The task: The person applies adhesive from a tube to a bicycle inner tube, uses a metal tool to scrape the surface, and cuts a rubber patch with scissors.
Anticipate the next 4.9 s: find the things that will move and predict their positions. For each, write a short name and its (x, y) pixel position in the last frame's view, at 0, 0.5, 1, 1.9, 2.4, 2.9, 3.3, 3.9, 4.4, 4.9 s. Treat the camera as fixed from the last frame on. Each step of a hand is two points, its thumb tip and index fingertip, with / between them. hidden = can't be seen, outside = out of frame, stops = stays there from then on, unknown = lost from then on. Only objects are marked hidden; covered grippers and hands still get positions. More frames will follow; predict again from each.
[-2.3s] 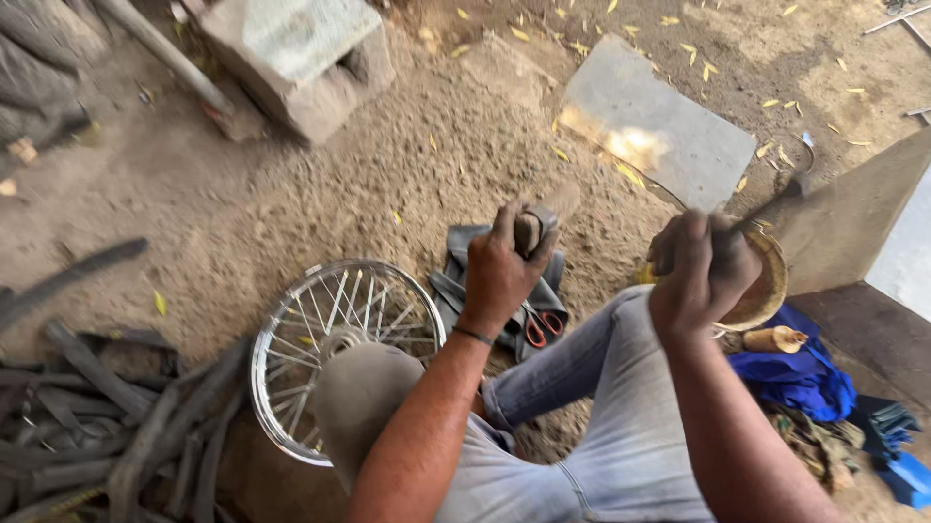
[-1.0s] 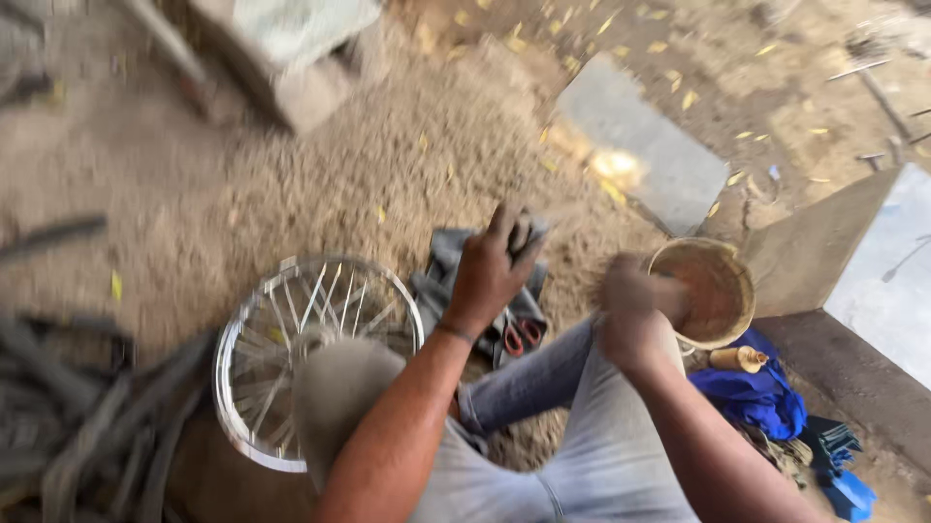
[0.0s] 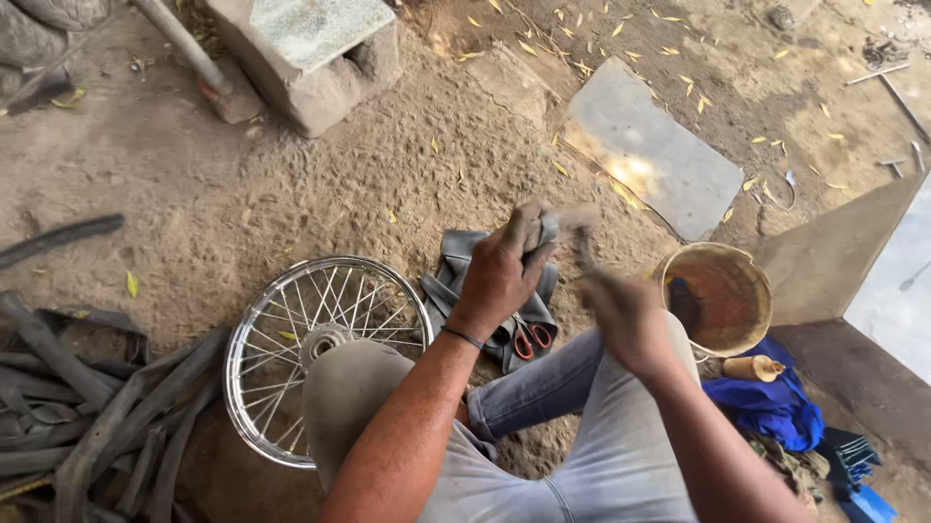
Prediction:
wooden stick: (564, 221) (577, 225) (585, 213) (581, 223) (584, 228) (582, 232) (588, 234) (590, 244) (571, 255) (587, 243)
dark metal scraping file: (588, 259) (626, 294) (735, 261) (703, 255) (623, 256) (609, 273) (618, 263) (625, 269) (593, 280) (696, 279)
dark rubber strip: (545, 230) (560, 232) (569, 223) (560, 230) (560, 236) (560, 238) (564, 236) (565, 243) (551, 253) (564, 242)
left hand: (561, 239)/(541, 187) (553, 243)/(549, 211) (550, 243)/(555, 211) (548, 246)/(542, 220) (555, 250)/(543, 225) (564, 253)/(545, 230) (567, 252)/(541, 236) (569, 255)/(543, 242) (559, 259)/(528, 251) (563, 263)/(539, 251)
right hand: (598, 287)/(596, 298) (620, 300)/(621, 296) (645, 275)/(623, 295) (629, 274)/(618, 285) (593, 282)/(590, 292) (576, 285)/(580, 296) (581, 285)/(584, 303) (583, 284)/(587, 302) (574, 294)/(581, 311) (617, 276)/(600, 293)

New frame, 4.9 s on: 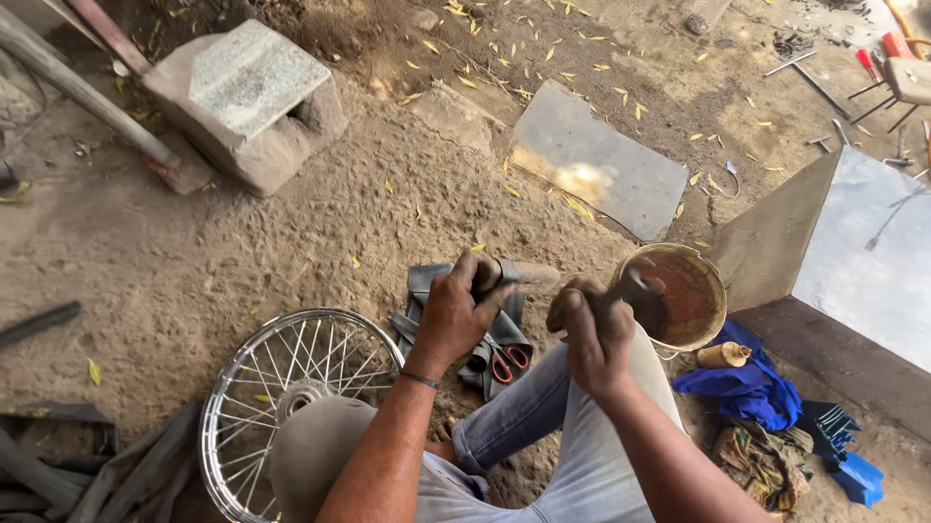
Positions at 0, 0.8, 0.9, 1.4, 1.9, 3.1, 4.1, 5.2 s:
wooden stick: (519, 273) (522, 289) (521, 276) (539, 295) (642, 277) (629, 303) stops
dark metal scraping file: (617, 292) (548, 305) (623, 297) (553, 328) (655, 291) (647, 297) stops
dark rubber strip: (506, 272) (514, 295) (510, 283) (519, 301) (462, 275) (434, 256) (415, 255) (450, 262)
red-handled scissors: (499, 353) (499, 353) (499, 353) (499, 353) (499, 353) (476, 342) (507, 289) (513, 338)
left hand: (509, 292)/(485, 284) (507, 305)/(495, 276) (507, 305)/(493, 277) (523, 323)/(521, 285) (470, 284)/(481, 271) (438, 260)/(447, 252) (458, 255)/(447, 252) (450, 260)/(452, 245)
right hand: (560, 296)/(549, 314) (528, 319)/(528, 336) (567, 301)/(554, 317) (579, 296)/(558, 315) (647, 283)/(688, 265) (495, 353)/(497, 351) (497, 319)/(510, 309) (500, 366)/(501, 311)

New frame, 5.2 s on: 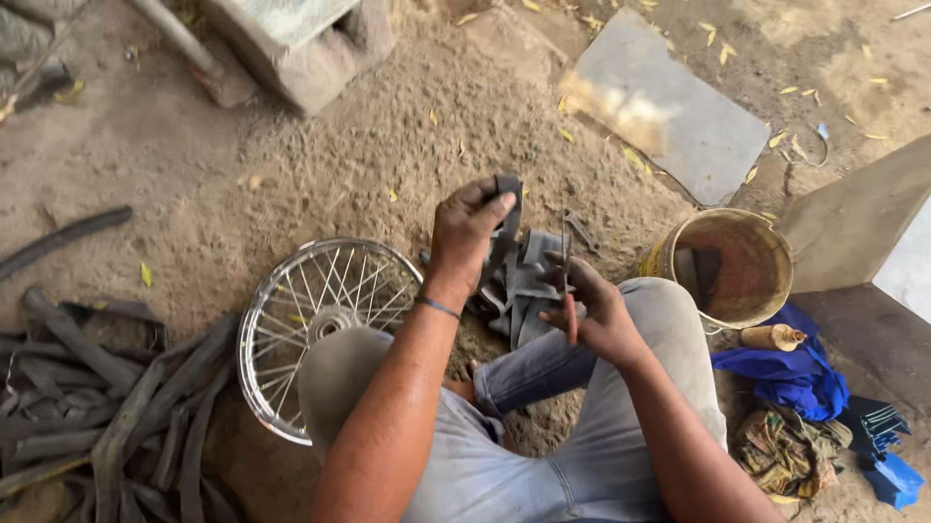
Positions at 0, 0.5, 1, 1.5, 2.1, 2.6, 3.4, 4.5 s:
dark rubber strip: (506, 200) (542, 211) (550, 213) (552, 240) (548, 236) (536, 231) (663, 177) (621, 213)
red-handled scissors: (567, 291) (563, 259) (569, 256) (566, 264) (569, 270) (593, 273) (905, 175) (781, 239)
left hand: (506, 198)/(510, 181) (549, 223)/(549, 212) (557, 228)/(557, 214) (556, 230)/(558, 222) (551, 237)/(551, 241) (546, 226)/(546, 228) (518, 222)/(512, 243) (505, 221)/(501, 215)
right hand: (543, 316)/(552, 259) (529, 278)/(553, 234) (535, 277)/(559, 235) (534, 274)/(557, 250) (538, 280)/(559, 237) (573, 267)/(562, 272) (919, 173)/(861, 147) (837, 227)/(804, 259)

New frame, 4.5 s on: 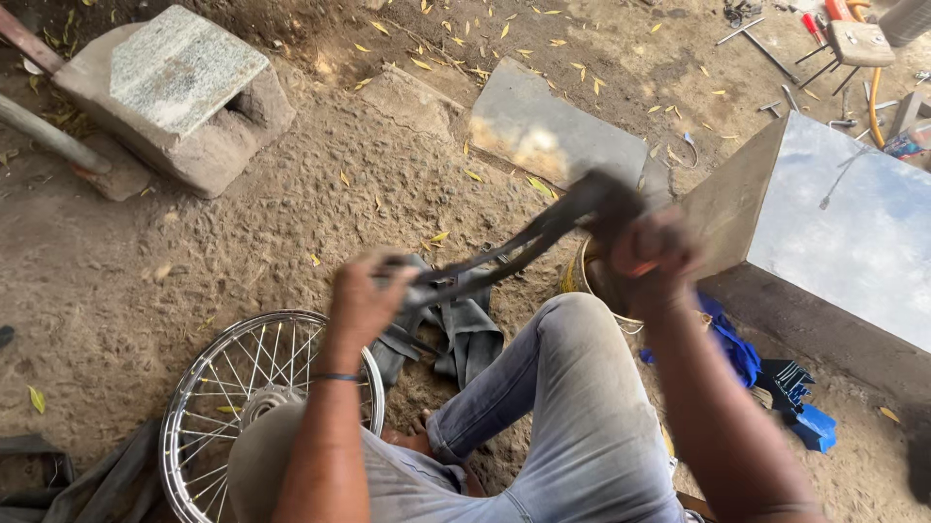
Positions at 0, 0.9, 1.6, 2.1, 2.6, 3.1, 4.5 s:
dark rubber strip: (516, 247) (479, 270) (477, 259) (487, 277) (476, 279) (488, 284) (457, 281)
red-handled scissors: (643, 250) (526, 276) (528, 267) (531, 281) (520, 284) (535, 286) (475, 284)
left hand: (414, 271)/(411, 267) (467, 284)/(460, 271) (474, 276)/(465, 255) (483, 282)/(479, 276) (483, 280)/(479, 281) (488, 282)/(485, 278) (460, 268)/(462, 267)
right hand: (687, 231)/(673, 261) (489, 293)/(490, 241) (485, 273)/(492, 267) (494, 283)/(497, 270) (486, 287)/(494, 277) (498, 285)/(501, 280) (469, 307)/(477, 271)

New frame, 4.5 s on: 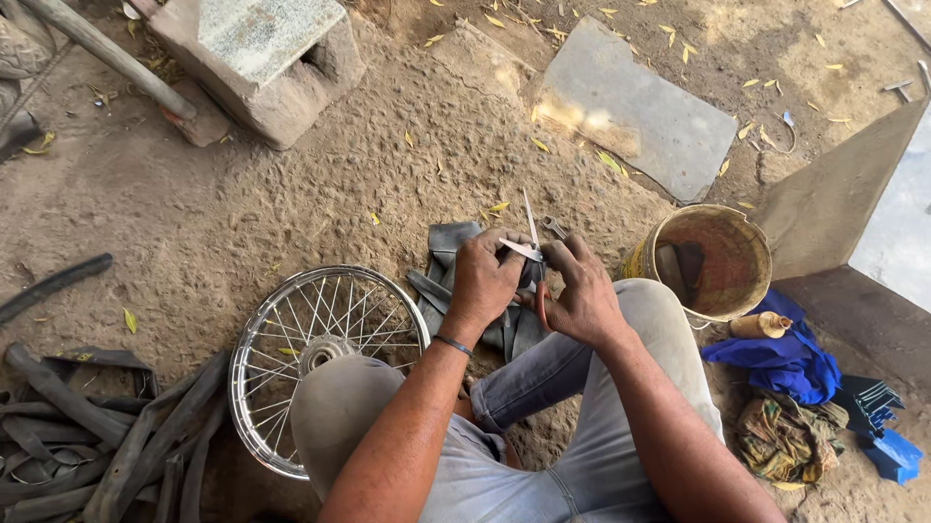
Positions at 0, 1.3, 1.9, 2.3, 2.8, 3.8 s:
dark rubber strip: (521, 259) (517, 267) (511, 263) (533, 265) (549, 294) (547, 295)
red-handled scissors: (537, 263) (551, 279) (579, 248) (550, 241) stops
left hand: (526, 245)/(527, 245) (518, 246)/(519, 254) (510, 236)/(509, 237) (517, 247)/(518, 247) (424, 222)/(425, 226) (339, 445)/(344, 444)
right hand: (530, 286)/(542, 250) (531, 294)/(556, 274) (587, 262)/(599, 244) (539, 272)/(535, 262) (542, 274)/(541, 279) (539, 264)/(546, 270)

